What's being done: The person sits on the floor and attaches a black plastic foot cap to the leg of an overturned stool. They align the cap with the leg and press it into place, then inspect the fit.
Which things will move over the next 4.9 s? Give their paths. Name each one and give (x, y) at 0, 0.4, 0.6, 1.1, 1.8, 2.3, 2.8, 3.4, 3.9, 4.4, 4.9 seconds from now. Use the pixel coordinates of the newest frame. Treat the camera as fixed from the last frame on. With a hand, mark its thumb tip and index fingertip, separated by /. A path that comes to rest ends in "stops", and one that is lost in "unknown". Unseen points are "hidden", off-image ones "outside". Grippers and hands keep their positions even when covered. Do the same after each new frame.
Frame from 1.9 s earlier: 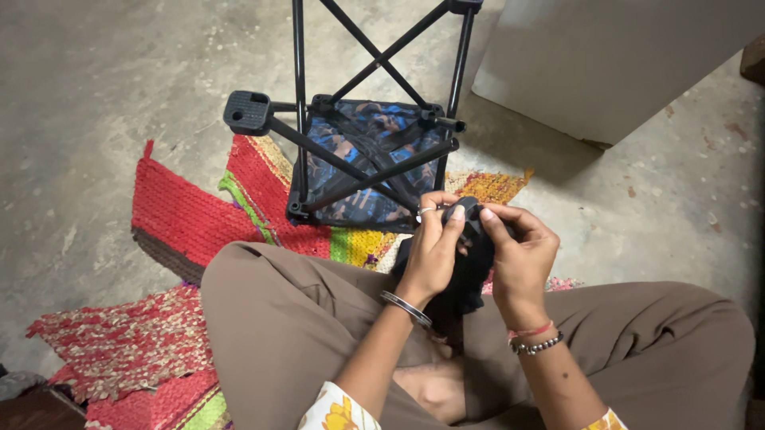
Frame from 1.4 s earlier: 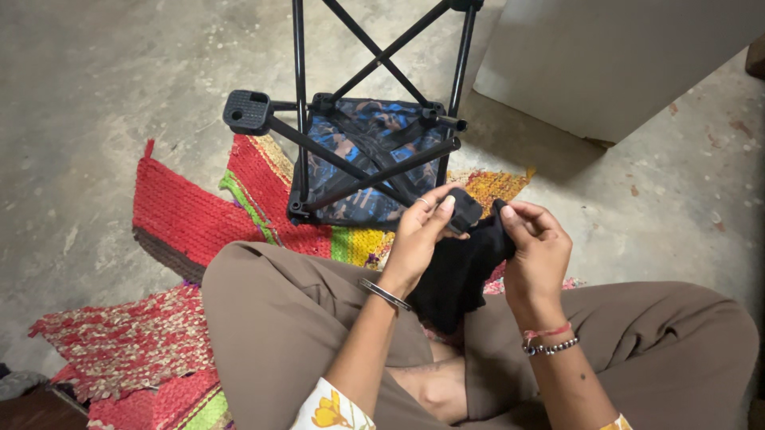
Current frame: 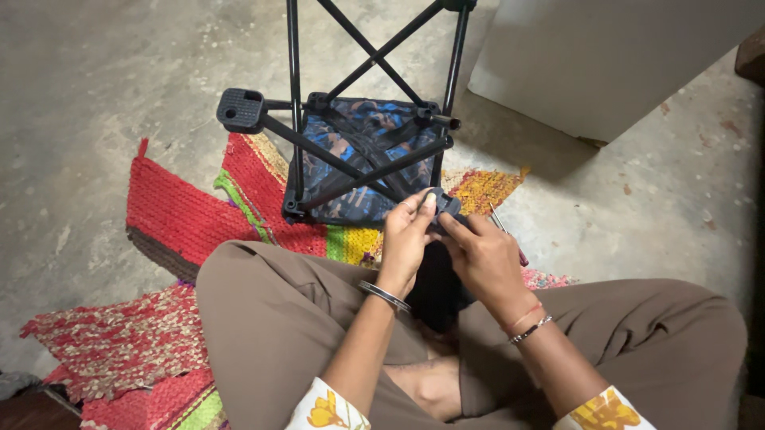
black plastic foot cap: (442, 208) (447, 209) (435, 204) (438, 207) (459, 211) (458, 208) (453, 212) (463, 210) (451, 214) (470, 216) (445, 215)
black cloth: (438, 282) (440, 287) (442, 282) (434, 278) (448, 282) (455, 263) (454, 265) (462, 265) (443, 274) (465, 272) (451, 276)
left hand: (429, 201)/(439, 193) (445, 206)/(437, 196) (430, 192)/(421, 181) (427, 198)/(432, 196) (442, 198)/(450, 193) (439, 200)/(457, 201) (429, 198)/(454, 195) (447, 196)/(454, 191) (436, 194)/(449, 203) (469, 212)/(468, 211) (405, 190)/(451, 192)
right hand: (444, 239)/(440, 216) (448, 241)/(450, 223) (454, 237)/(463, 225) (445, 241)/(433, 218) (465, 244)/(471, 229) (475, 216)/(478, 199) (474, 217)/(474, 198) (502, 217)/(499, 198) (458, 240)/(463, 218) (481, 216)/(478, 205) (466, 230)/(472, 219)

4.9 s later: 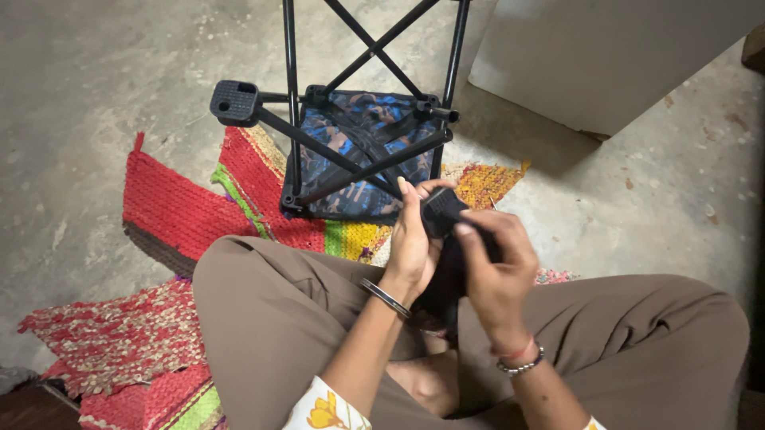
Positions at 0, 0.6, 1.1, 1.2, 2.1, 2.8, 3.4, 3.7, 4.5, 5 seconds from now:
black plastic foot cap: (441, 211) (442, 224) (431, 221) (430, 220) (429, 217) (420, 216) (426, 216) (420, 213) (429, 215) (406, 209)
black cloth: (447, 275) (441, 281) (431, 281) (429, 281) (436, 275) (431, 271) (431, 282) (429, 286) (440, 283) (445, 267)
left hand: (400, 186)/(447, 188) (403, 194)/(448, 207) (390, 186)/(441, 211) (388, 186)/(440, 212) (404, 193)/(435, 211) (388, 185)/(429, 204) (398, 189)/(433, 206) (394, 188)/(425, 203) (410, 194)/(424, 198) (351, 183)/(414, 187)
right hand: (462, 227)/(469, 217) (465, 220)/(464, 211) (435, 240)/(441, 225) (428, 241)/(433, 227) (440, 222)/(442, 207) (432, 239)/(423, 217) (435, 218)/(436, 206) (429, 224)/(431, 211) (437, 233)/(437, 218) (484, 225)/(484, 211)

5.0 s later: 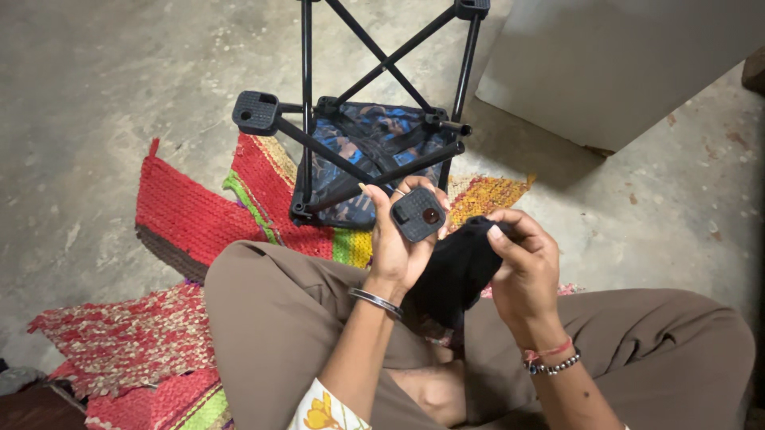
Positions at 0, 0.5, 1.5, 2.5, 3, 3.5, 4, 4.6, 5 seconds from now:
black plastic foot cap: (417, 214) (424, 217) (452, 215) (414, 200) (423, 215) (438, 226) (424, 214) (416, 196) (415, 190)
left hand: (364, 187)/(425, 193) (371, 190)/(434, 193) (446, 213)/(452, 196) (378, 180)/(414, 173) (381, 185)/(412, 200) (413, 193)/(452, 210) (375, 189)/(426, 195) (376, 179)/(424, 164) (380, 174)/(426, 165)
right hand: (493, 231)/(494, 217) (482, 234)/(487, 218) (466, 219)/(471, 221) (484, 223)/(479, 216) (482, 231)/(481, 219) (463, 229)/(464, 217) (465, 231)/(465, 222) (514, 216)/(526, 210) (500, 236)/(504, 216)

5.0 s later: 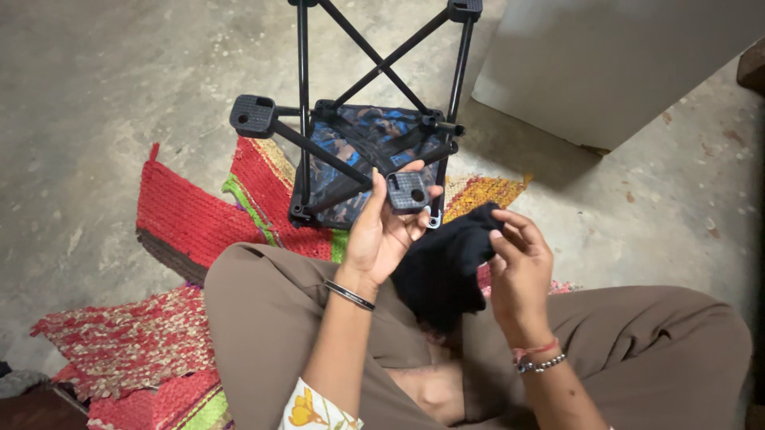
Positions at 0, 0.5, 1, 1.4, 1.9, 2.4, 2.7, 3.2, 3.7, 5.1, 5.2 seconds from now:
black plastic foot cap: (408, 191) (416, 197) (424, 205) (450, 219) (485, 216) (496, 176) (481, 169) (487, 164) (470, 162) stops
black cloth: (446, 268) (426, 283) (441, 278) stops
left hand: (373, 176)/(419, 166) (385, 190)/(418, 176) (389, 190)/(429, 190) (418, 200)/(449, 199) (422, 190)/(437, 191) (445, 175)/(436, 140) (445, 160)/(455, 146) (437, 164)/(443, 154) (434, 167)/(444, 152) (463, 150)/(461, 168) (464, 151)/(455, 172)
right hand: (494, 236)/(497, 216) (443, 264)/(437, 246) (474, 223)/(478, 201) (472, 237)/(484, 190) (483, 240)/(486, 189) (477, 202)/(512, 149) (467, 196)/(494, 146) (476, 188)/(497, 146) (458, 187)/(477, 143) (460, 173)/(446, 143) (460, 160)/(450, 141)

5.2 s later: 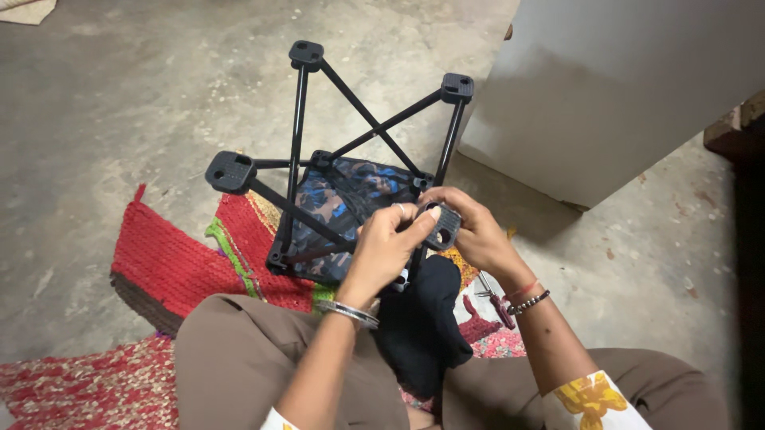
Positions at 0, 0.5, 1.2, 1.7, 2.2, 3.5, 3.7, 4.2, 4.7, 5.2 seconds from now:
black plastic foot cap: (441, 226) (433, 234) (430, 230) (426, 224) (380, 236) (353, 253) (351, 256) (355, 239) (353, 231) (358, 240)
folding stool with patterned seat: (355, 184) (354, 188) (351, 190) (351, 201) (368, 200) (351, 189) (347, 188) (328, 179) (320, 179) (330, 181)
left hand: (433, 214)/(426, 231) (424, 224)/(432, 242) (418, 220)/(422, 236) (422, 217)/(420, 229) (372, 216)/(387, 221) (347, 230)/(362, 229) (347, 235)/(362, 234) (325, 230)/(346, 220) (332, 226)/(347, 217) (334, 223)/(353, 222)
right hand: (432, 219)/(422, 201) (439, 233)/(423, 206) (439, 244)/(423, 206) (437, 227)/(420, 202) (412, 236)/(394, 215) (353, 290)/(362, 234) (337, 277)/(349, 234) (361, 251)/(372, 226) (352, 245)/(365, 216) (353, 255)/(364, 223)

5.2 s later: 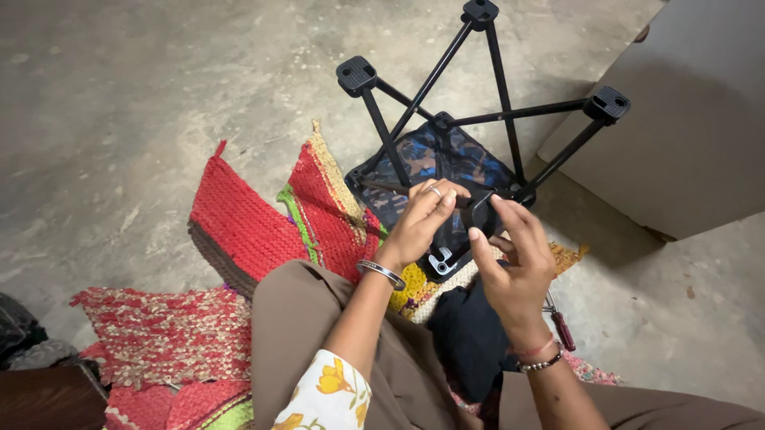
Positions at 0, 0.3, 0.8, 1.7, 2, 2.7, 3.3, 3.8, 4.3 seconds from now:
folding stool with patterned seat: (449, 150) (447, 150) (447, 152) (448, 153) (450, 152) (455, 154) (458, 157) (463, 159) (466, 158)
left hand: (453, 194)/(466, 197) (451, 192)/(469, 197) (453, 195)/(463, 196) (479, 198)/(459, 209) (479, 201)/(453, 214) (468, 199)/(454, 214) (464, 205)/(471, 191) (461, 204)/(469, 193) (462, 195)/(460, 198)
right hand: (476, 230)/(495, 197) (471, 230)/(491, 196) (470, 232)/(482, 195) (486, 218)/(477, 178) (481, 234)/(469, 188) (479, 238)/(486, 195) (488, 229)/(495, 195) (488, 228)/(497, 199) (487, 222)/(495, 195)

